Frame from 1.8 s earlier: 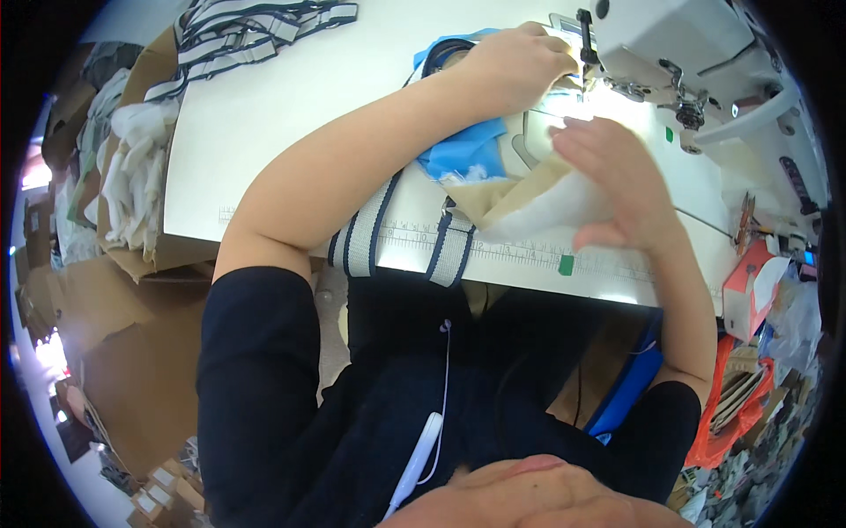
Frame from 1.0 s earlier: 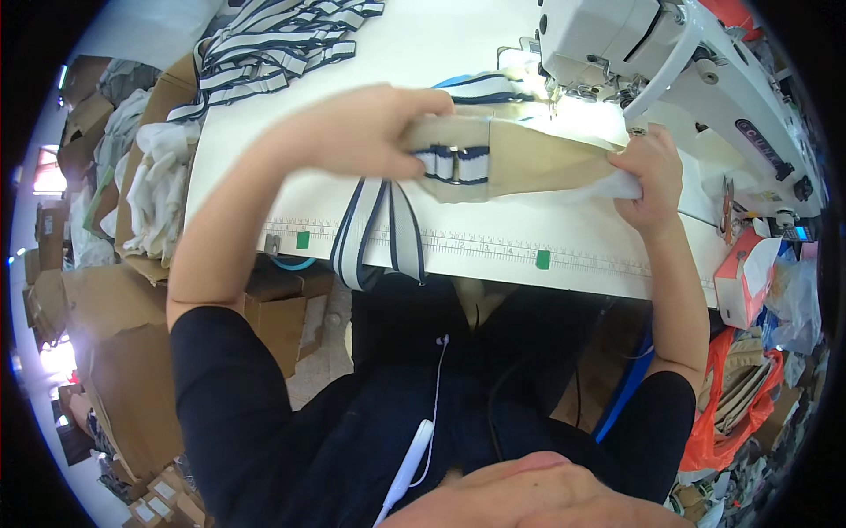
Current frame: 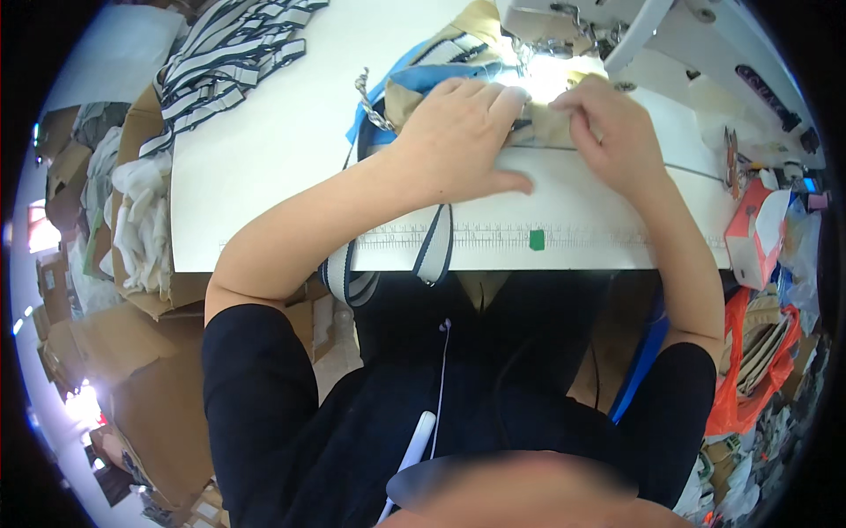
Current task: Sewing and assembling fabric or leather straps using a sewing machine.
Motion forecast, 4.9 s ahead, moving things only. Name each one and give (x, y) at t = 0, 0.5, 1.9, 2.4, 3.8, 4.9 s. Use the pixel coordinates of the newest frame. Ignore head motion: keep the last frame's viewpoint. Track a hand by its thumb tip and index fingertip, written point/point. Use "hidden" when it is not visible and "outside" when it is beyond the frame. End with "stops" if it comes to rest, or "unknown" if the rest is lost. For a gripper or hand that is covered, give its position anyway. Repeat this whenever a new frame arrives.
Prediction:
beige and blue bag gusset with striped strap: (518, 119) (508, 104) (518, 107) (512, 113) (491, 99) (508, 97)
left hand: (515, 147)/(527, 100) (494, 106)/(500, 95) (483, 99)/(499, 93) (489, 106)/(509, 98) (513, 138)/(532, 121) (505, 130)/(526, 116)
right hand: (569, 115)/(557, 108) (556, 112)/(551, 69) (566, 108)/(557, 96) (549, 135)/(541, 109) (546, 139)/(555, 118) (551, 138)/(558, 115)

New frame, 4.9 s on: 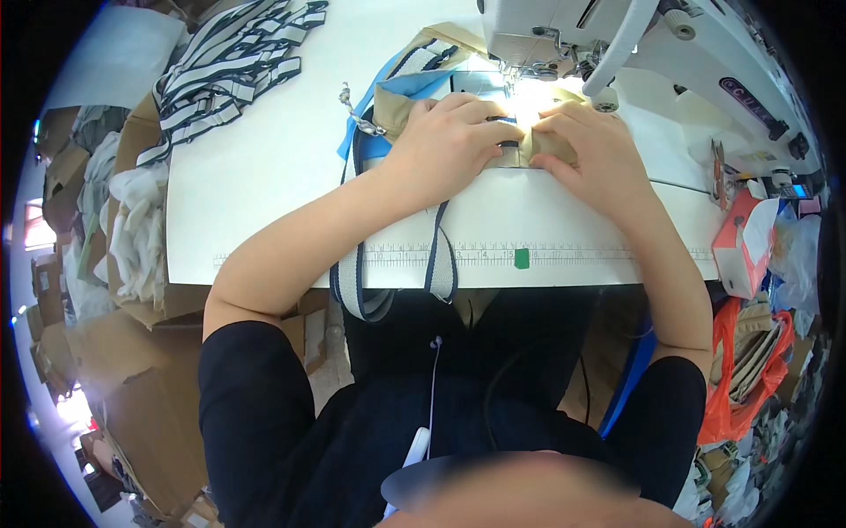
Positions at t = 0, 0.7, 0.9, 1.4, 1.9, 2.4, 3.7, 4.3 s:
beige and blue bag gusset with striped strap: (496, 119) (498, 119) (499, 117) (489, 112) (495, 106) (495, 95) (499, 85) (499, 77)
left hand: (493, 151)/(514, 137) (495, 135)/(507, 118) (490, 132)/(507, 117) (494, 131)/(504, 116) (496, 120)/(501, 113) (497, 112)/(495, 104) (495, 93)/(499, 84) (490, 81)/(481, 73)
right hand: (538, 158)/(544, 136) (540, 141)/(550, 120) (542, 139)/(550, 119) (551, 148)/(538, 138) (556, 141)/(540, 133) (556, 134)/(540, 127) (558, 129)/(527, 113) (563, 125)/(539, 110)

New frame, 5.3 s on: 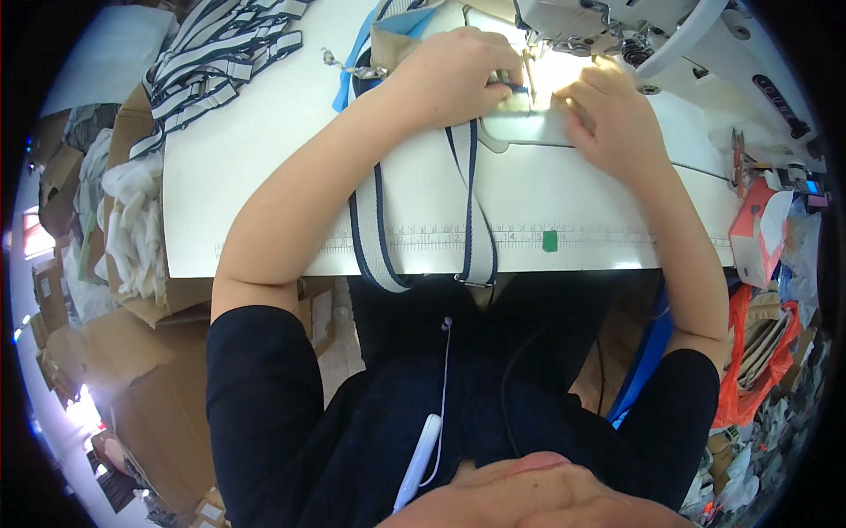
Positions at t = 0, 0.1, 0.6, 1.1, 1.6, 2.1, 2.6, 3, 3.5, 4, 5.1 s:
beige and blue bag gusset with striped strap: (513, 77) (511, 83) (510, 93) (514, 96) (517, 93) (520, 93) (517, 89) (517, 84) stops
left hand: (503, 87)/(509, 76) (505, 100)/(512, 88) (504, 112)/(520, 97) (507, 113)/(524, 97) (510, 111)/(525, 96) (509, 112)/(526, 96) (508, 105)/(521, 91) (509, 100)/(519, 87) (511, 102)/(518, 93) (510, 97)/(525, 88) (512, 94)/(517, 86)
right hand: (572, 111)/(563, 95) (568, 120)/(565, 102) (559, 138)/(578, 114) (549, 145)/(558, 111) (550, 141)/(558, 108) (553, 141)/(561, 111) (557, 133)/(561, 110) (562, 127)/(560, 114) (558, 140)/(548, 108) stops

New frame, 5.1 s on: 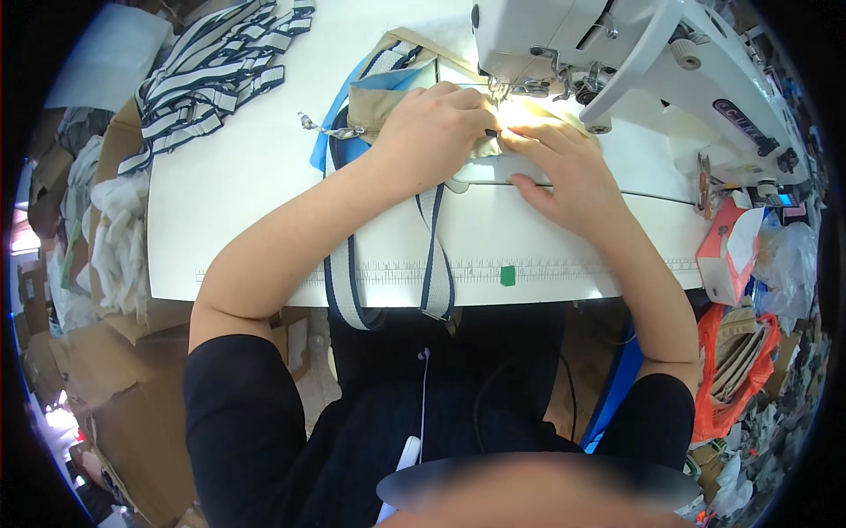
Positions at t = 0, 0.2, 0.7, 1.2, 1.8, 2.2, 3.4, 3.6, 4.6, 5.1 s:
beige and blue bag gusset with striped strap: (478, 119) (479, 118) (479, 114) (478, 108) (484, 105) (478, 100) (461, 97) (462, 97) (387, 111) (380, 110)
left hand: (478, 133)/(483, 125) (477, 133)/(486, 125) (477, 125)/(480, 121) (479, 118)/(484, 112) (485, 118)/(485, 113) (481, 109)/(482, 101) (484, 87)/(473, 82) (485, 84)/(472, 79) (420, 123)/(420, 110) (411, 123)/(412, 105)
right hand: (519, 178)/(510, 142) (519, 180)/(510, 145) (518, 176)/(510, 140) (514, 169)/(509, 131) (525, 168)/(514, 132) (515, 162)/(512, 126) (518, 148)/(515, 106) (519, 147)/(516, 104) (518, 161)/(515, 133) (513, 163)/(506, 140)

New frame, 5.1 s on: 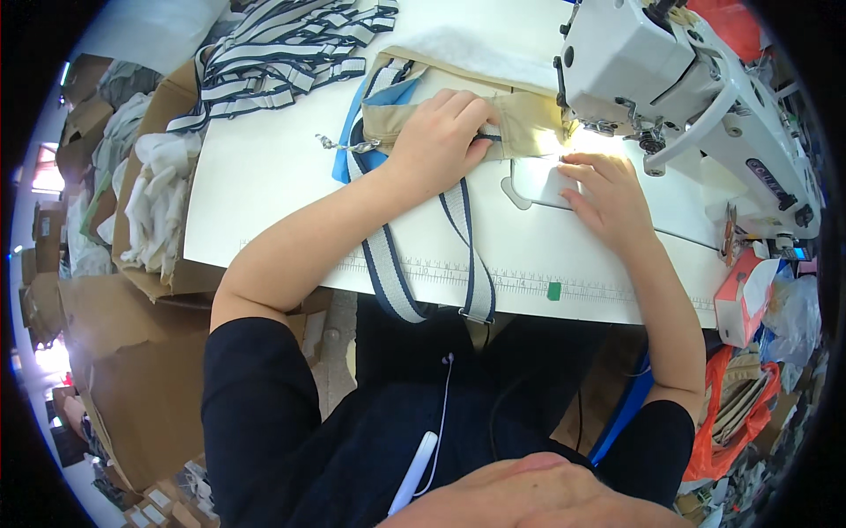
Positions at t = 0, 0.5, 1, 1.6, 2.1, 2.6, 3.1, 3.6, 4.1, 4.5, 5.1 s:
beige and blue bag gusset with striped strap: (456, 121) (436, 106) hidden hidden hidden hidden hidden hidden hidden hidden hidden
navy and white striped strap: hidden hidden hidden (276, 82) (336, 136) (383, 136) (376, 134) (380, 129) (369, 127) (374, 122) (383, 126)
beige zipper panel: hidden hidden hidden hidden hidden hidden hidden hidden (743, 387) (738, 371) (606, 267)
left hand: (481, 138)/(487, 122) (437, 129)/(422, 100) unknown
right hand: (567, 192)/(564, 169) (571, 189)/(568, 170) (580, 181)/(576, 167) (579, 177)/(574, 161) (577, 184)/(577, 161) (579, 190)/(597, 192) (602, 181)/(624, 188) (625, 203)/(633, 207) (733, 389)/(738, 388) (750, 370)/(750, 371) (580, 237)/(578, 215)

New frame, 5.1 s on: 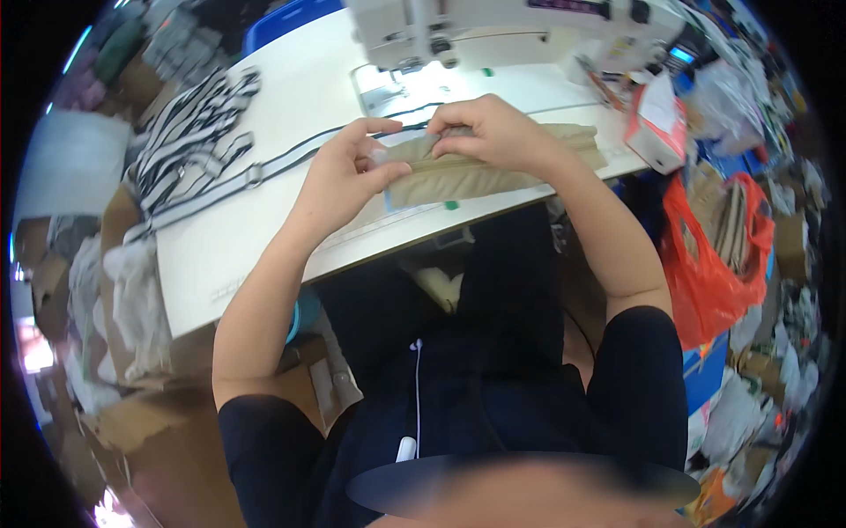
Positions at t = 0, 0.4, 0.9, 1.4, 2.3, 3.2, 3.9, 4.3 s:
navy and white striped strap: (280, 164) (280, 164) (280, 164) (275, 164) (267, 178) (290, 180) stops
beige zipper panel: (489, 165) (364, 181) (337, 201) (340, 200) (335, 166) (325, 171) stops
left hand: (399, 170)/(393, 131) (275, 210)/(271, 191) (245, 226)/(237, 211) (304, 152)/(308, 124) (306, 179)/(295, 167) (406, 148)/(408, 131) stops
right hand: (442, 152)/(434, 138) (483, 168)/(472, 152) (455, 177)/(441, 169) (446, 121)/(439, 100) (431, 139)/(422, 128) (454, 159)/(436, 152) (457, 149)/(445, 144) (460, 148)/(443, 149)

